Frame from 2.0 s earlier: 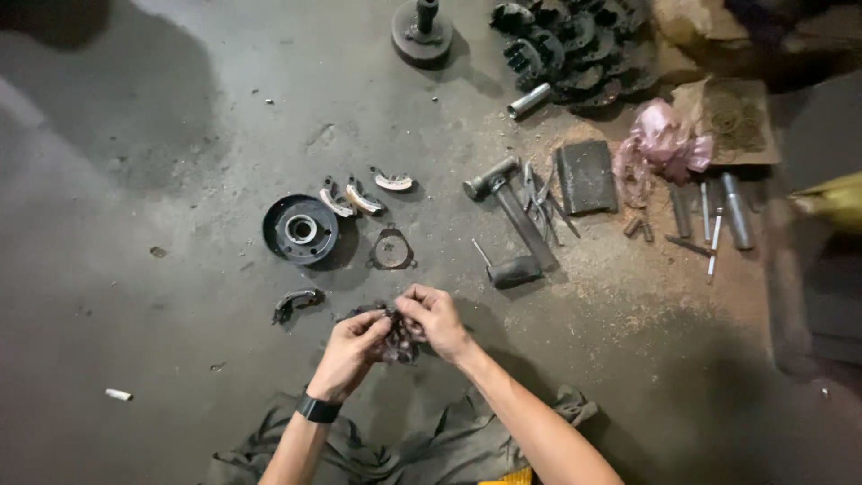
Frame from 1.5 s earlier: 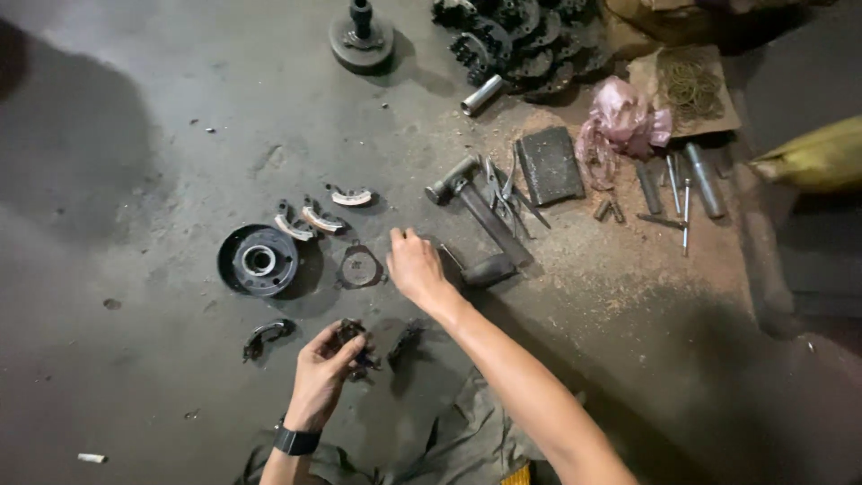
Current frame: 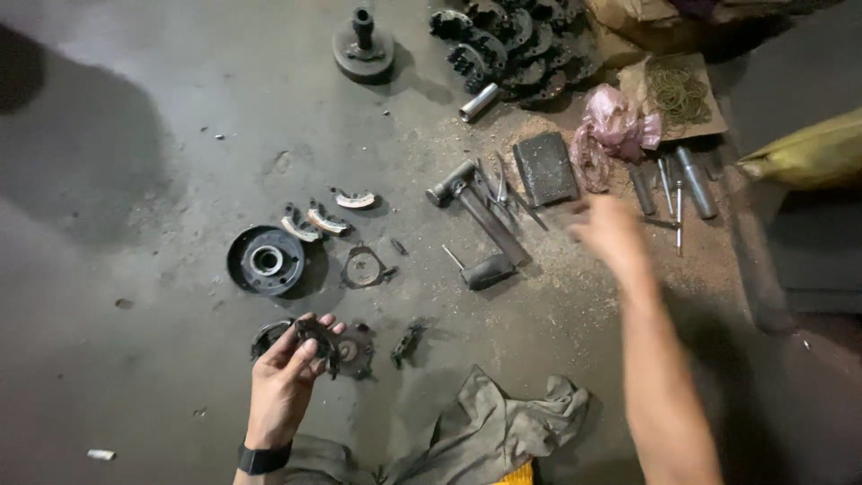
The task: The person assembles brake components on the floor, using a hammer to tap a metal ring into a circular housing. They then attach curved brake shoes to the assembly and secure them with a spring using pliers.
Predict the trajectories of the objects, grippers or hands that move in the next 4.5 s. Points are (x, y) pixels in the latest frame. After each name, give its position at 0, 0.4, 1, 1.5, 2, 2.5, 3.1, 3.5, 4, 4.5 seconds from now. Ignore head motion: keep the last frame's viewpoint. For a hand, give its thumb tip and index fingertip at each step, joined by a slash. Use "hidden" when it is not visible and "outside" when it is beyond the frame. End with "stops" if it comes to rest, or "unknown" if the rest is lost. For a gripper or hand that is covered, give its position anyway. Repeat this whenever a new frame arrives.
dark worn brake shoe: (318, 337) (259, 356) (216, 391) (215, 383) (304, 409) (150, 349) (165, 364) stops
dark worn brake shoe: (267, 335) (267, 335) (267, 335) (267, 335) (267, 335) (267, 335) (264, 325) (298, 330) (316, 341) (347, 360)
thin metal rod: hidden (461, 213) (405, 263) (346, 332) (420, 286) (469, 255) (398, 294) (369, 331) (378, 338) (392, 346)
left hand: (310, 342)/(315, 316) (295, 336)/(303, 296) (291, 354)/(304, 307) (292, 348)/(298, 309) (353, 382)/(357, 356) (211, 334)/(205, 316) (272, 335)/(261, 311) (294, 342)/(301, 313) (308, 353)/(314, 328) (346, 371)/(348, 347)
right hand: (573, 229)/(579, 216) (470, 233)/(466, 231) (405, 270)/(388, 255) (369, 335)/(346, 324) (365, 421)/(383, 395) (422, 260)/(421, 255) (369, 301)/(360, 292) (328, 345)/(323, 336) (339, 349)/(335, 341) (348, 382)/(359, 360)

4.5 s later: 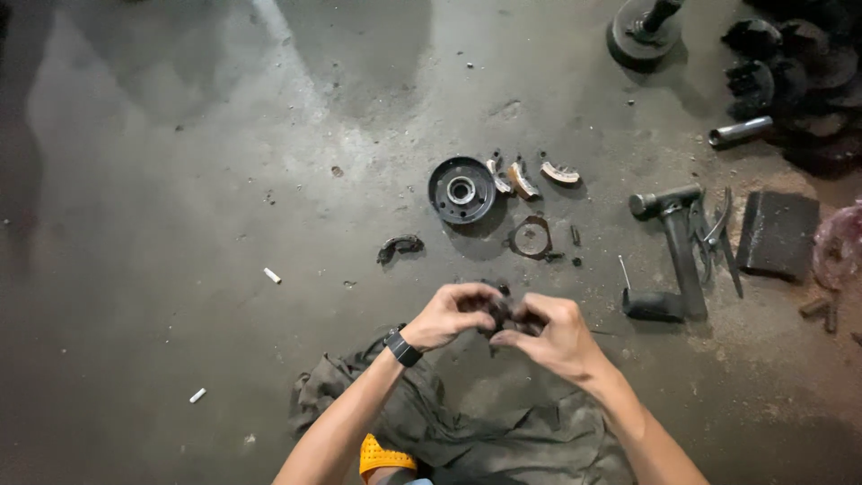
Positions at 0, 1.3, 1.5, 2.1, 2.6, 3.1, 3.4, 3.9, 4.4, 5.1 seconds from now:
dark worn brake shoe: (500, 313) (406, 240) stops
dark worn brake shoe: hidden (534, 323) (542, 313) (496, 273) (503, 276) (525, 330) (510, 260) (462, 267) (466, 272) (504, 310)
thin metal rod: (555, 323) hidden hidden (610, 326) (577, 303) (585, 337) (611, 319) (618, 325) stops
small dark coil spring: hidden hidden hidden (520, 330) (520, 330) (520, 330) (520, 330) (520, 330) (515, 329) (577, 248)
left hand: (490, 322)/(499, 303) (501, 288)/(504, 276) (502, 290)/(505, 283) (486, 272)/(499, 250) (493, 279)/(506, 254) (506, 336)/(517, 319) (515, 283)/(510, 262) (469, 285)/(463, 263) (470, 291)/(465, 269) (488, 325)/(498, 298)
right hand: (499, 331)/(516, 318) (544, 307)/(562, 325) (552, 306)/(562, 310) (573, 308)/(582, 297) (532, 295)/(532, 285) (513, 352)/(539, 343) (557, 315)/(566, 317) (593, 304)/(597, 299) (511, 333)/(525, 335) (499, 333)/(490, 301)

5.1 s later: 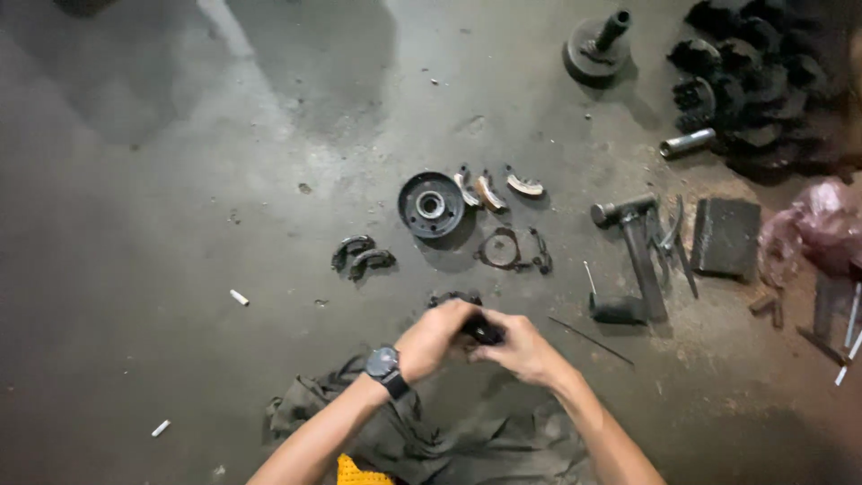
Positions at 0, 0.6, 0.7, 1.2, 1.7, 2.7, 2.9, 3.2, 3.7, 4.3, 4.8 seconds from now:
dark worn brake shoe: (350, 248) (367, 244) (360, 247) (501, 330) (513, 306) hidden hidden hidden hidden hidden hidden
dark worn brake shoe: (370, 260) (370, 260) (370, 260) (368, 246) (452, 283) hidden hidden hidden hidden hidden hidden
dark worn brake shoe: (482, 327) (508, 313) (505, 309) (513, 330) (522, 307) (669, 273) (774, 131) outside hidden hidden hidden
left hand: (467, 342)/(476, 315) (373, 272)/(374, 249) (380, 274)/(381, 254) (368, 260)/(364, 232) (421, 283)/(431, 260) (543, 187)/(573, 116) (528, 165)/(561, 114) (532, 168)/(551, 120) (542, 163)/(567, 108) (467, 233)/(439, 226) (444, 332)/(442, 321)
right hand: (479, 350)/(469, 318) (500, 319)/(495, 314) (495, 313)/(489, 308) (504, 328)/(495, 311) (513, 303)/(505, 298) (660, 265)/(651, 252) (755, 120)/(756, 123) outside outside (545, 274)/(545, 254) (478, 306)/(484, 298)

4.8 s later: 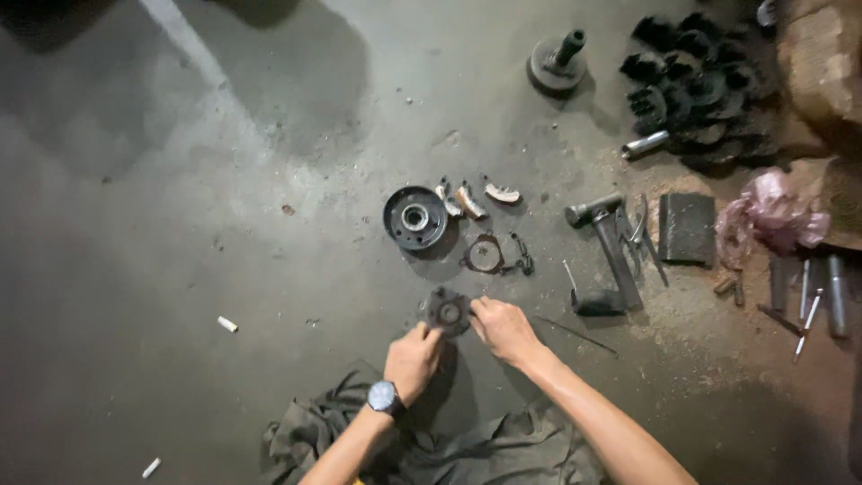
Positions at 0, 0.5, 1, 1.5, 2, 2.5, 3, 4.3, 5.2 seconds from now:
silver brake shoe with tan lining: (470, 202) (470, 202) (494, 200) (515, 261) (503, 282) (475, 305) (480, 303) (497, 308) (500, 320)
long-nose pliers: (628, 238) (628, 238) (628, 238) (628, 238) (628, 238) (628, 238) (644, 229) (525, 314) (596, 279)
dark three-pin hub plate: (448, 313) (466, 304) stops
left hand: (442, 348)/(438, 337) (334, 438)/(322, 436) (465, 332)/(462, 312) (456, 261)/(471, 270) (481, 287)/(481, 290) (477, 317)/(477, 307) (485, 316)/(482, 304) (496, 317)/(497, 298) (492, 309)/(505, 297)
right hand: (472, 320)/(477, 312) (497, 262)/(500, 257) (497, 215)/(501, 197) (545, 257)/(522, 251) (527, 280)/(508, 269) (607, 255)/(608, 253) (632, 237)/(641, 241) (542, 334)/(544, 336) (591, 295)/(595, 294)

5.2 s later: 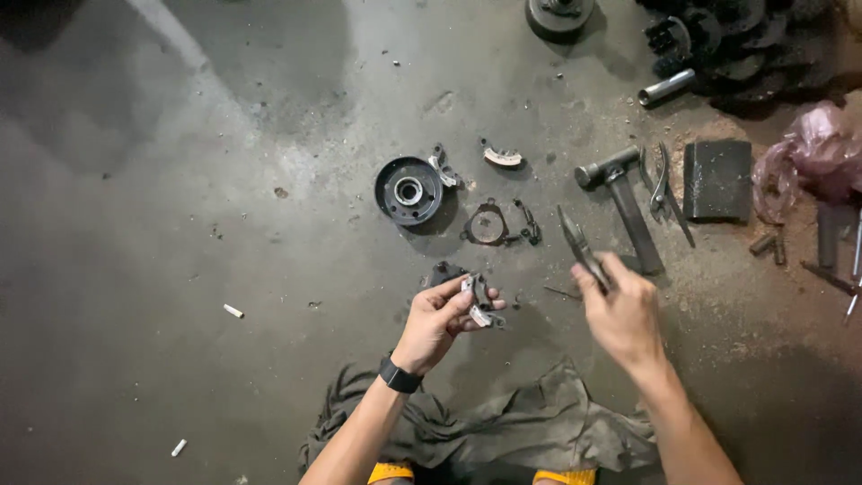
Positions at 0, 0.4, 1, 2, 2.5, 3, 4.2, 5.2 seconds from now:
silver brake shoe with tan lining: (477, 302) (476, 296) (483, 300) (484, 287) (455, 281) (455, 329) (455, 321) (455, 321)
silver brake shoe with tan lining: (502, 156) (502, 156) (502, 156) (502, 156) (502, 156) (502, 156) (488, 152) (482, 270)
long-nose pliers: (583, 251) (603, 231) stops
left hand: (466, 292)/(483, 277) (457, 287)/(480, 274) (468, 303)/(479, 282) (445, 298)/(454, 263) (431, 290)/(437, 297) (454, 332)/(452, 329) (425, 270)/(419, 264) (452, 269)/(454, 254)
right hand: (577, 269)/(583, 266) (580, 256)/(597, 232) (503, 261)/(495, 280) (513, 285)/(497, 277) (505, 292)/(508, 284) (464, 341)/(463, 323) (494, 172)/(496, 143) (500, 263)/(482, 259)

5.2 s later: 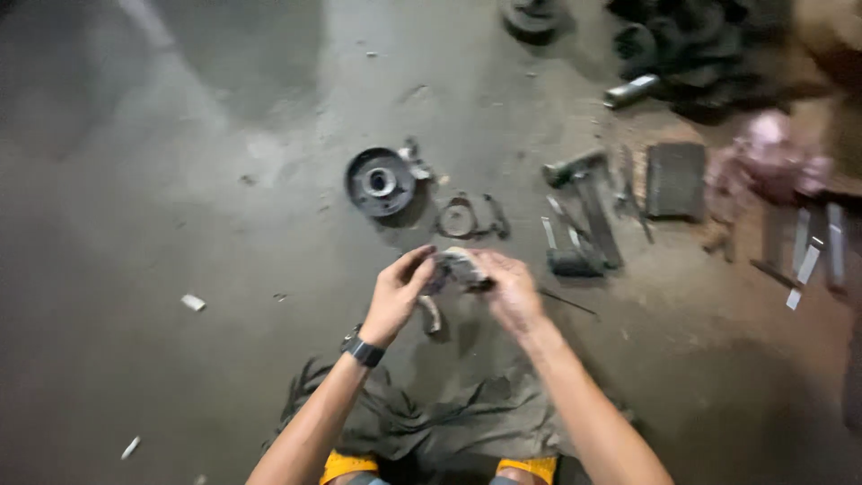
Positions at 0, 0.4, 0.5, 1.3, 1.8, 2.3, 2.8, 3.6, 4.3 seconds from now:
silver brake shoe with tan lining: (463, 265) (424, 277) (435, 276) (452, 286) (457, 287) (460, 284) (462, 288) (469, 298) (453, 293)
long-nose pliers: (572, 232) (571, 221) (568, 221) (474, 276) (494, 282) (498, 267) (505, 275) (497, 286) (569, 230)
left hand: (433, 265)/(436, 250) (420, 261)/(431, 256) (427, 269)/(435, 253) (454, 300)/(459, 258) (457, 303)/(464, 268) (461, 305)/(468, 264) (460, 308)/(466, 264) (467, 314)/(476, 277) (426, 266)/(466, 267)
right hand: (481, 258)/(463, 254) (563, 228)/(573, 215) (567, 233)/(577, 216) (485, 289)/(491, 272) (485, 288)/(493, 274) (486, 289)/(492, 276) (495, 288)/(497, 279) (498, 293)/(506, 281) (564, 238)/(575, 233)

